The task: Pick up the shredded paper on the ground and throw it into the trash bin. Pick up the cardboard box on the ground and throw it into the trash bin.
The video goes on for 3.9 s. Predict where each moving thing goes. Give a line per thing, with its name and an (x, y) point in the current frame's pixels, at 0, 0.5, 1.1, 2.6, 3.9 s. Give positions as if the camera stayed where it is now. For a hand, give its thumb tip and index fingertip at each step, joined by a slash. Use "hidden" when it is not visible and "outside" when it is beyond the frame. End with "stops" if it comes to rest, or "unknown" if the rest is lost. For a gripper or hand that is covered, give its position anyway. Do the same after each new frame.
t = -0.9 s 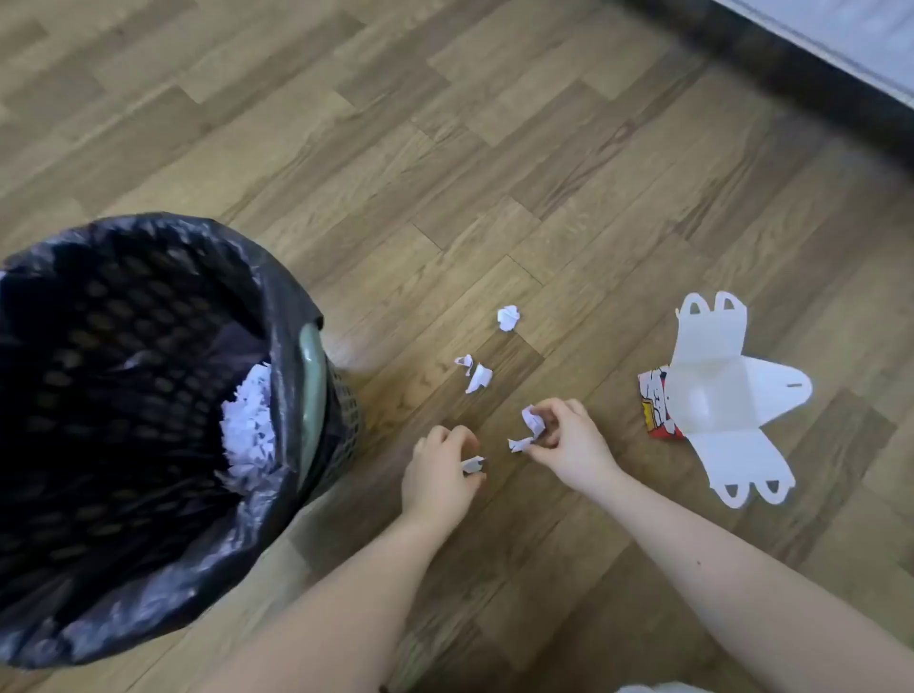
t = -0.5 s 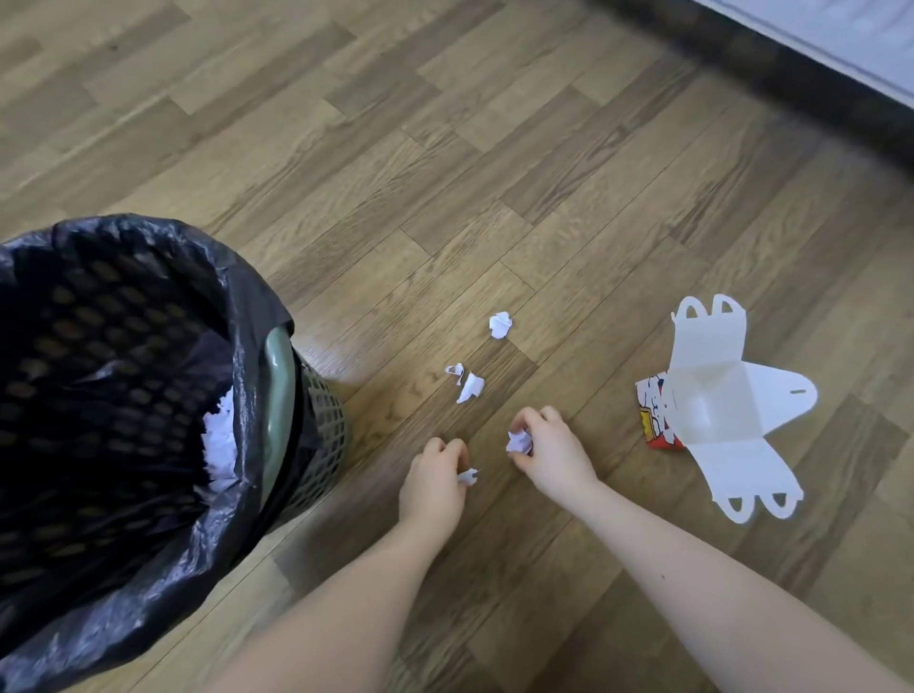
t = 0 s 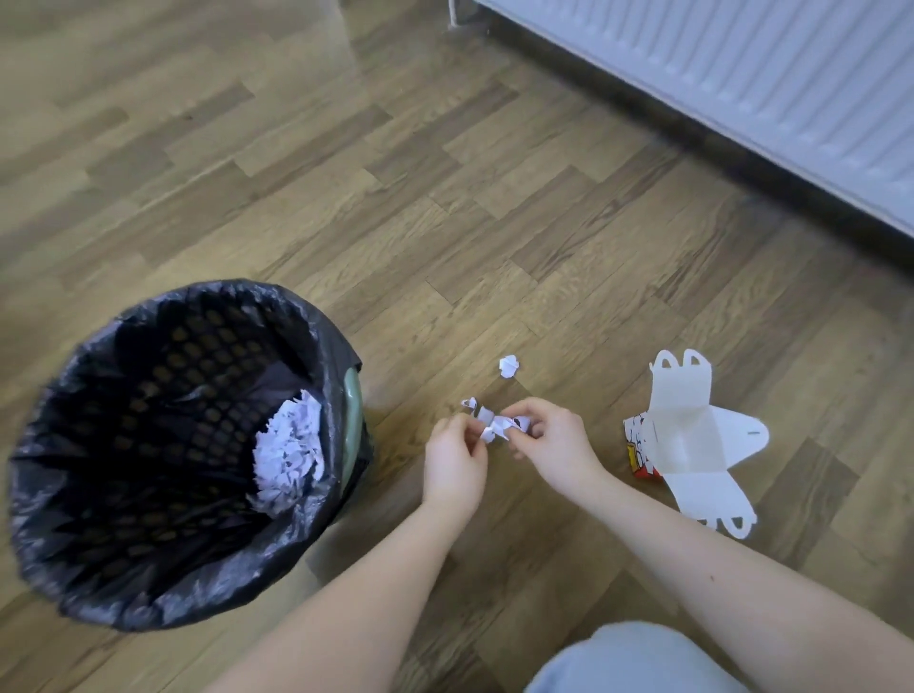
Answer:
small white paper scrap: (486, 434) (118, 353) hidden hidden hidden
bunch of white paper scraps: (508, 424) (206, 338) hidden hidden hidden
crumpled white paper scrap: (508, 366) (508, 366) (508, 366) (451, 301) hidden
torn white paper scraps: (480, 412) (480, 412) (480, 412) (401, 327) hidden
left hand: (476, 439)/(484, 436) (99, 370)/(126, 323) (425, 307)/(433, 286) (411, 320)/(406, 320) (626, 397)/(603, 377)
right hand: (508, 429)/(500, 424) (209, 335)/(199, 315) (527, 307)/(514, 297) (436, 311)/(437, 307) (790, 366)/(775, 354)

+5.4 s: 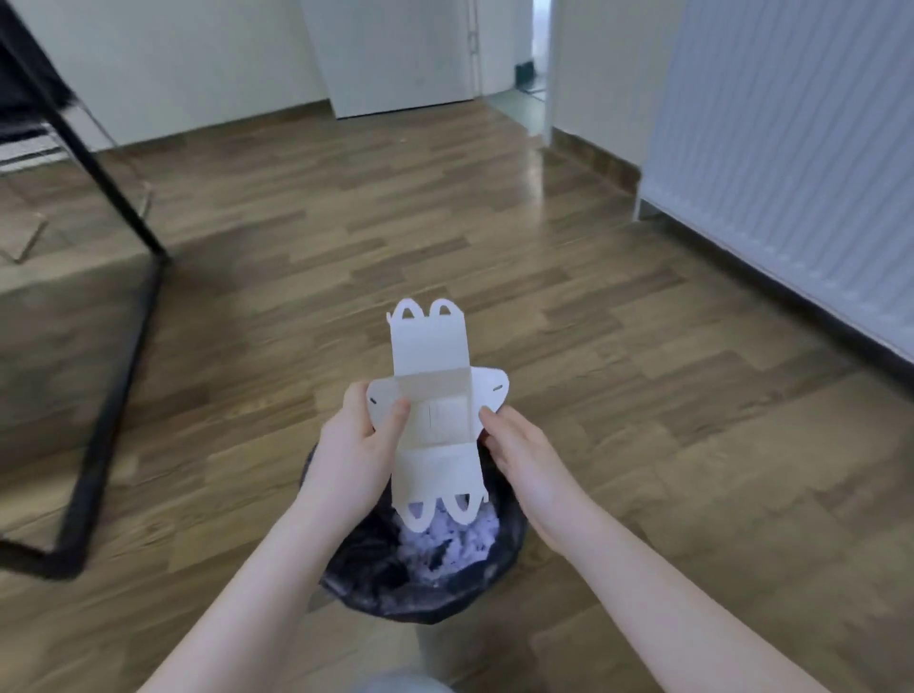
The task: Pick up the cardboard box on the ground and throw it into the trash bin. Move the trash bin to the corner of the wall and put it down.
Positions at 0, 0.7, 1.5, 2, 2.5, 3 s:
left hand: (398, 390)/(394, 387) (321, 439)/(314, 421) outside unknown
right hand: (474, 413)/(451, 422) (521, 399)/(519, 380) outside unknown

